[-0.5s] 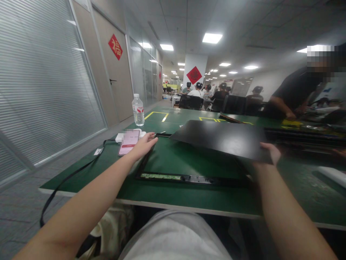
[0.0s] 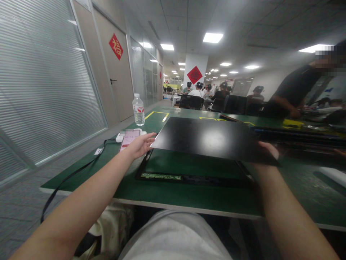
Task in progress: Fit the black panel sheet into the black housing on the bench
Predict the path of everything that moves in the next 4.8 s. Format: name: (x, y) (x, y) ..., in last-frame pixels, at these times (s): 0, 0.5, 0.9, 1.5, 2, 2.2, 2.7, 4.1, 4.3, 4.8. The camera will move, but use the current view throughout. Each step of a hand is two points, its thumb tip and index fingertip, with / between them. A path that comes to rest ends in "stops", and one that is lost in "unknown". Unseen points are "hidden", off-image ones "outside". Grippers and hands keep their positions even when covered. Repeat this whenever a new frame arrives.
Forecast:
black panel sheet: (207, 138) (187, 142) (185, 142) (186, 146) (188, 147) (190, 148) (191, 152) stops
left hand: (155, 135)/(156, 135) (150, 134)/(154, 128) (150, 133)/(154, 128) (154, 138)/(156, 132) (156, 141)/(158, 135) (158, 142)/(159, 137) (158, 146)/(159, 143) (159, 143)/(159, 141) (159, 144)/(158, 141) (159, 144)/(156, 141)
right hand: (258, 143)/(256, 139) (232, 151)/(231, 150) (231, 152)/(229, 150) (235, 151)/(233, 148) (236, 151)/(234, 149) (236, 151)/(234, 150) (232, 154)/(232, 154) (229, 151)/(233, 155) (229, 150)/(232, 157) (230, 151)/(229, 152)

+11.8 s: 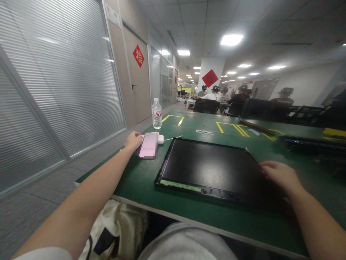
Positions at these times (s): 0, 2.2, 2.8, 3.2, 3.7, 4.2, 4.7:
left hand: (142, 137)/(141, 136) (147, 140)/(144, 135) (149, 147)/(145, 136) (148, 147)/(145, 135) (144, 138)/(143, 134) (156, 147)/(155, 135) (146, 145)/(145, 135)

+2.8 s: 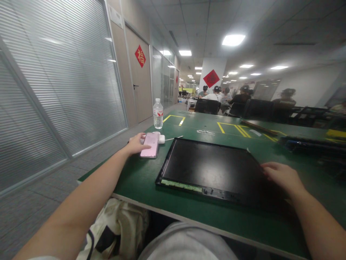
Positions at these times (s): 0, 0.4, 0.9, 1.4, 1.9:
left hand: (150, 146)/(146, 135) (149, 147)/(146, 134) (145, 138)/(145, 134) (157, 147)/(156, 134) (147, 144)/(146, 135)

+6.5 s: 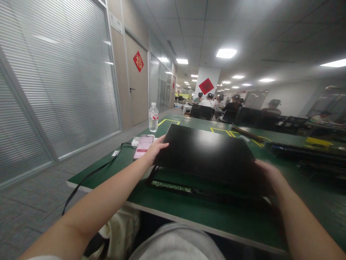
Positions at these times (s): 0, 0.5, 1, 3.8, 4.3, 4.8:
black panel sheet: (205, 152) (222, 156) hidden hidden (223, 151) (208, 150)
left hand: (171, 146)/(171, 135) (174, 145)/(175, 143) (176, 163)/(176, 154) (172, 145)/(172, 141) (170, 143)/(171, 144) (165, 139)/(169, 134)

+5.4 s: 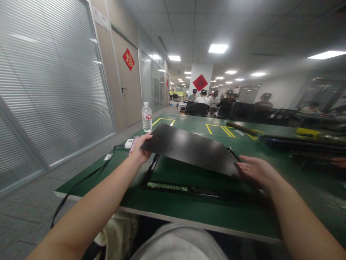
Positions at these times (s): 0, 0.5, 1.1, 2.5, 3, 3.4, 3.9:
black panel sheet: (191, 148) (191, 151) (191, 151) (197, 159) stops
left hand: (153, 137)/(157, 131) (154, 143)/(158, 136) (153, 145)/(153, 137) (162, 148)/(166, 142) (165, 149)/(163, 143) (166, 149)/(163, 143) (164, 146)/(164, 140)
right hand: (243, 160)/(238, 157) (246, 159)/(243, 157) (245, 161)/(243, 159) (249, 165)/(245, 164) stops

